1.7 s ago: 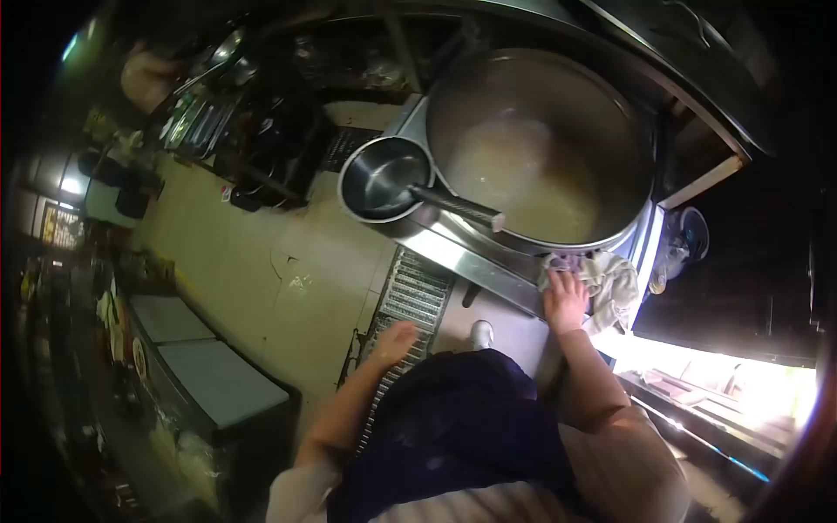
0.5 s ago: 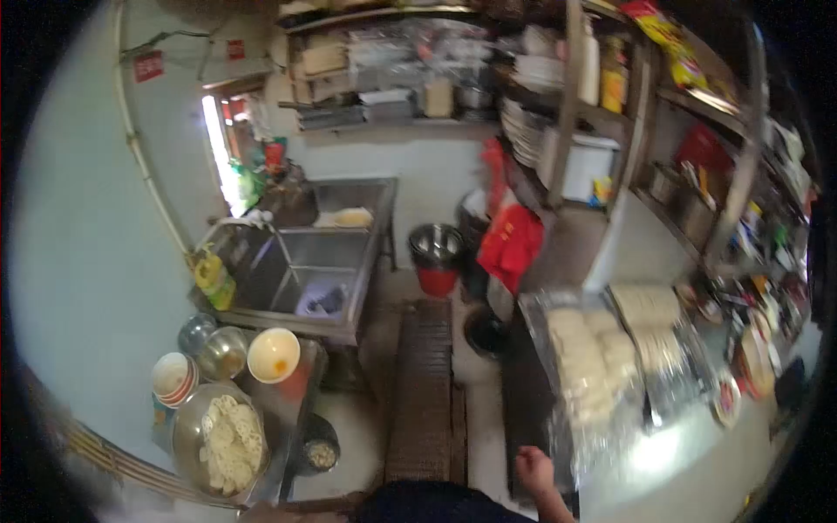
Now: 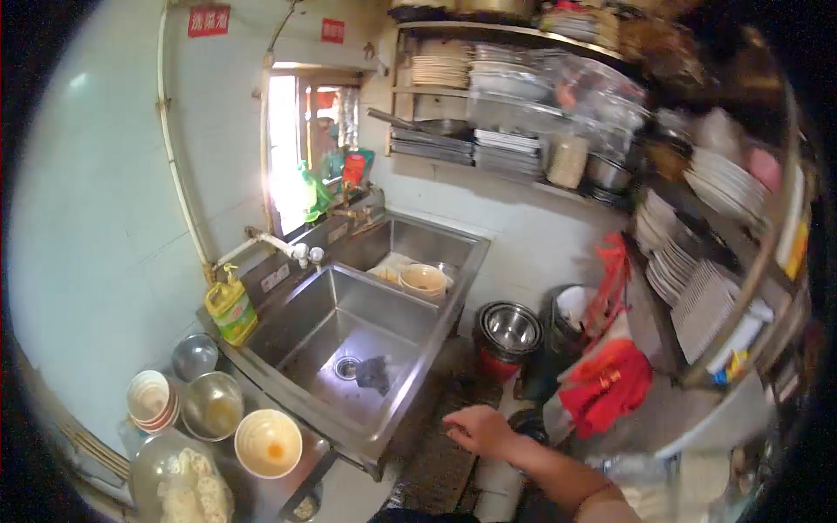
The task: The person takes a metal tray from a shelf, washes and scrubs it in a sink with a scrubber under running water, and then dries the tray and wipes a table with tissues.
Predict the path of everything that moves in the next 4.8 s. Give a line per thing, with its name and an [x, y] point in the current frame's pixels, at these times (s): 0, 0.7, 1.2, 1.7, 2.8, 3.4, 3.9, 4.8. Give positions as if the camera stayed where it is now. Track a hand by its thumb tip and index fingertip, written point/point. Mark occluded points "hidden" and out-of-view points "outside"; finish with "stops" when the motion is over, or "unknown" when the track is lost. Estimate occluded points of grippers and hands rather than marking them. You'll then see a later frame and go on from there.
rectangular metal tray: hidden hidden [426, 140] [428, 137] [441, 124] [440, 123] [438, 133] [411, 100]
stack of metal trays: [432, 141] [434, 132] [436, 125] [438, 120] [441, 106] [438, 113] [436, 111] [441, 123]
long-handled metal strainer pan: [442, 127] [442, 127] [442, 119] [440, 109] [443, 97] [440, 103] [441, 101] [441, 112]
left hand: [363, 486]/[361, 484] [409, 302]/[405, 304] [453, 147]/[448, 143] [452, 143]/[444, 143] [449, 124]/[438, 121] [444, 120]/[434, 119] [454, 138]/[443, 137] [384, 72]/[386, 81]
right hand: [450, 431]/[447, 418] [458, 141]/[460, 140] [454, 131]/[452, 129] [443, 119]/[449, 119] [450, 104]/[454, 104] [446, 110]/[453, 110] [445, 111]/[451, 110] [446, 122]/[448, 121]

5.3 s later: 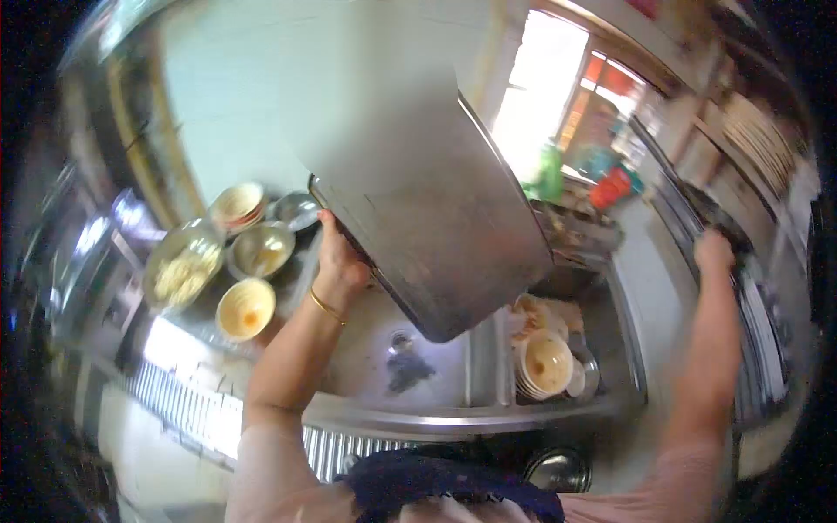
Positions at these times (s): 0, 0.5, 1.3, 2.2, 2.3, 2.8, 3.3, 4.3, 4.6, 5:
rectangular metal tray: [438, 222] [202, 383] [156, 477] [79, 410] [79, 396] [142, 355] [316, 316] [417, 335] [418, 339] [416, 330]
steel wool scrubber: [409, 371] [409, 371] [409, 371] [409, 371] [409, 371] [409, 371] [419, 366] [463, 272] [470, 265] [489, 289]
left hand: [322, 209]/[365, 204] [146, 423]/[159, 402] outside/[147, 510] unknown
right hand: [706, 241]/[710, 239] [444, 352]/[441, 344] [272, 434]/[275, 430] [99, 330]/[109, 341] [106, 334]/[111, 352] [176, 361]/[185, 362] [405, 360]/[409, 352] [457, 240]/[451, 231] [458, 237]/[449, 234] [472, 278]/[478, 250]

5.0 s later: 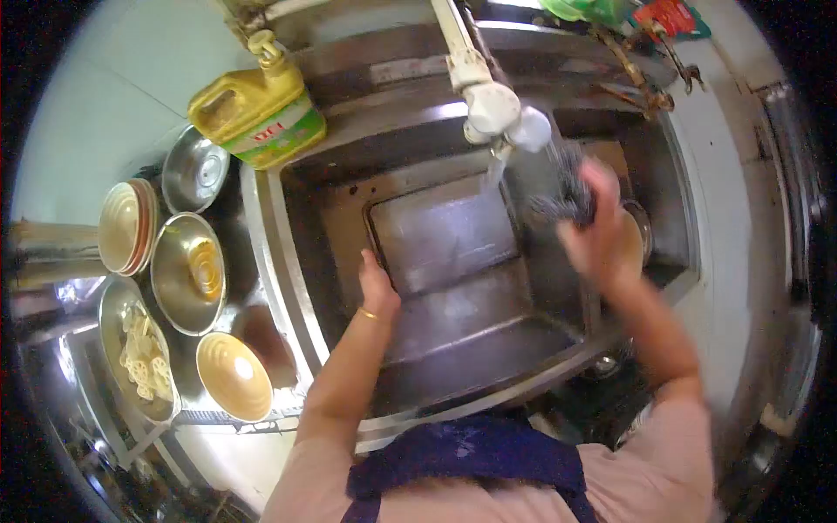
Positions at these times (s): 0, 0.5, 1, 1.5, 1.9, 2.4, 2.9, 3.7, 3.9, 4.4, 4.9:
steel wool scrubber: [562, 190] [315, 85] [320, 114] [510, 322] [585, 310] [490, 231] [444, 221] [367, 220] [389, 261] [381, 227] [451, 226]
left hand: [362, 250]/[373, 245] [315, 29]/[298, 43] [300, 41]/[288, 50] [543, 162]/[516, 129] [519, 135]/[519, 123] [399, 273]/[377, 243] [423, 290]/[384, 270] [419, 289]/[383, 268] [423, 300]/[392, 279] [422, 292]/[383, 273] [368, 264]/[382, 262]
right hand: [567, 218]/[581, 172] [336, 89]/[316, 85] [342, 103]/[315, 99] [518, 321]/[493, 310] [594, 306]/[565, 287] [487, 251]/[494, 222] [454, 221]/[447, 204] [376, 229]/[371, 205] [407, 271]/[393, 254] [394, 233]/[383, 217] [454, 234]/[453, 214]

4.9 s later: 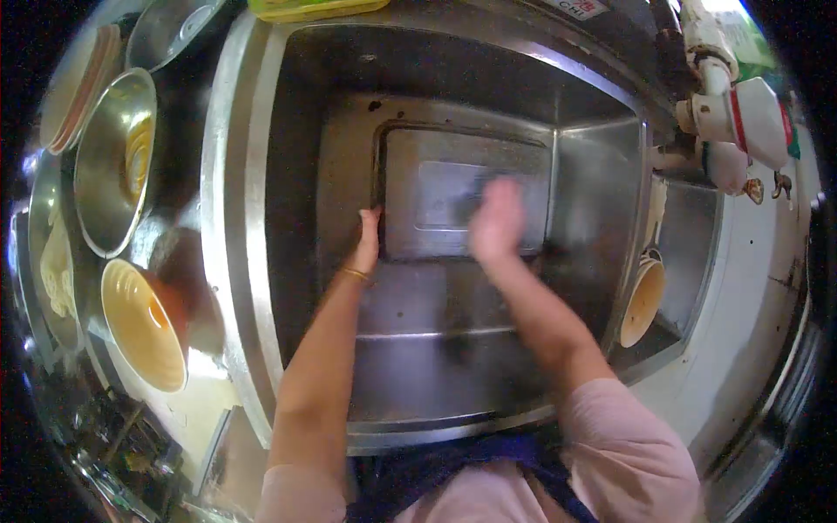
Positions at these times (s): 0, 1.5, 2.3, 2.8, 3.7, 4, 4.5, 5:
rectangular metal tray: [462, 192] [453, 196] [458, 194] [482, 211] [470, 277] [476, 311] stops
steel wool scrubber: [488, 199] [524, 179] [530, 218] [518, 197] [525, 222] [438, 279] [465, 294] [458, 302]
left hand: [362, 207]/[377, 208] [379, 219]/[370, 206] [359, 180]/[358, 197] [517, 307]/[474, 224] [451, 395]/[399, 325] [378, 233]/[424, 265] [399, 262]/[404, 289] [399, 278]/[397, 288]
right hand: [483, 208]/[490, 184] [518, 181]/[520, 159] [533, 225]/[554, 204] [512, 200]/[519, 164] [517, 208]/[514, 193] [437, 282]/[444, 254] [441, 295]/[453, 288] [458, 299]/[469, 288]

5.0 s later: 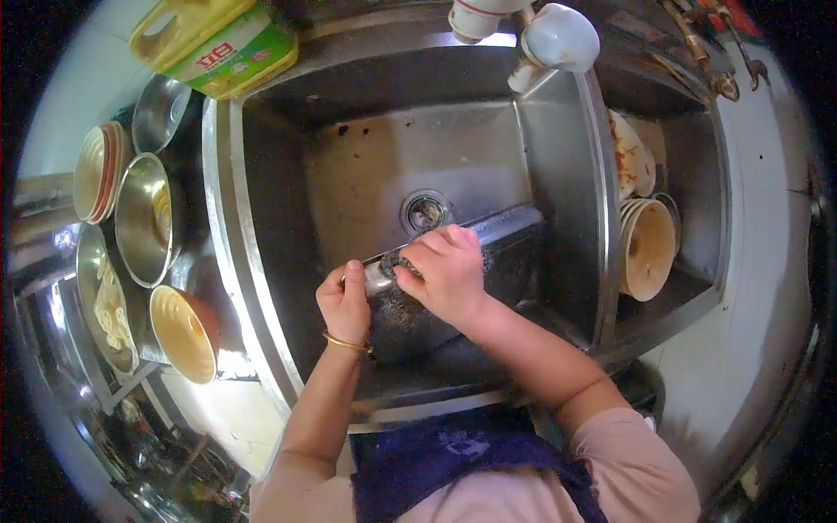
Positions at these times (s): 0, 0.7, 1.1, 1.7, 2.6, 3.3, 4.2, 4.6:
rectangular metal tray: [454, 281] [428, 278] [451, 236] [432, 245] [432, 246] [450, 293] [448, 245] [426, 245]
steel wool scrubber: [403, 272] [494, 216] [479, 146] [423, 209] [445, 210] [386, 257] [371, 280] [382, 249]
left hand: [355, 261]/[364, 272] [326, 267]/[337, 292] [359, 292]/[375, 298] [314, 274]/[373, 260] [367, 282]/[384, 296] [319, 274]/[373, 269] [317, 274]/[344, 273] [315, 273]/[343, 258]
right hand: [404, 269]/[410, 257] [479, 213]/[484, 207] [460, 150]/[462, 137] [405, 211]/[410, 203] [421, 219]/[430, 210] [377, 271]/[389, 258] [367, 284]/[371, 278] [368, 265]/[370, 232]

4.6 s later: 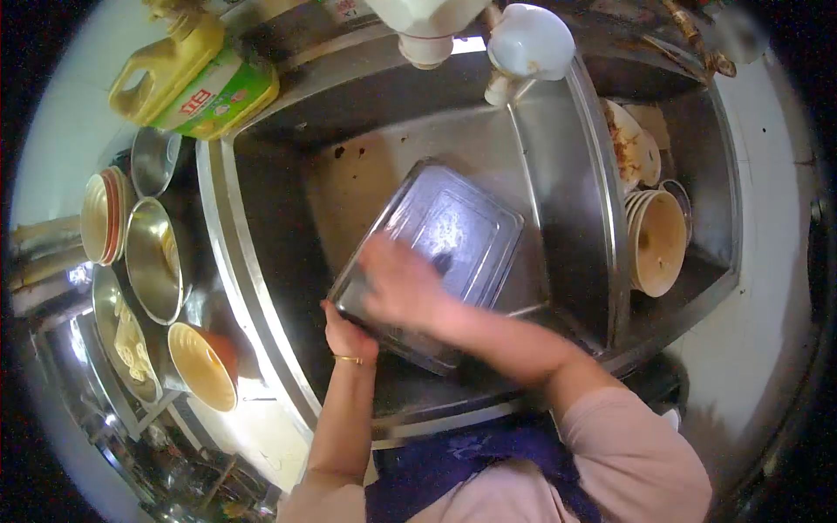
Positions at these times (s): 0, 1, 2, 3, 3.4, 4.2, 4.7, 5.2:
rectangular metal tray: [432, 261] [434, 173] [434, 192] [452, 169] [456, 191] [427, 199] [449, 189] [448, 197]
steel wool scrubber: [386, 272] [521, 156] [480, 148] [358, 109] [344, 132] [470, 140] [424, 262] [402, 301]
left hand: [324, 298]/[350, 281] [381, 220]/[357, 191] [397, 235]/[368, 215] [417, 207]/[392, 178] [443, 279]/[401, 223] [398, 270]/[388, 248] [388, 243]/[380, 221] [398, 244]/[384, 218]
right hand: [373, 289]/[372, 256] [527, 141]/[530, 127] [456, 152]/[453, 148] [373, 145]/[361, 131] [351, 142]/[341, 130] [479, 153]/[479, 136] [448, 269]/[451, 261] [415, 314]/[411, 296]

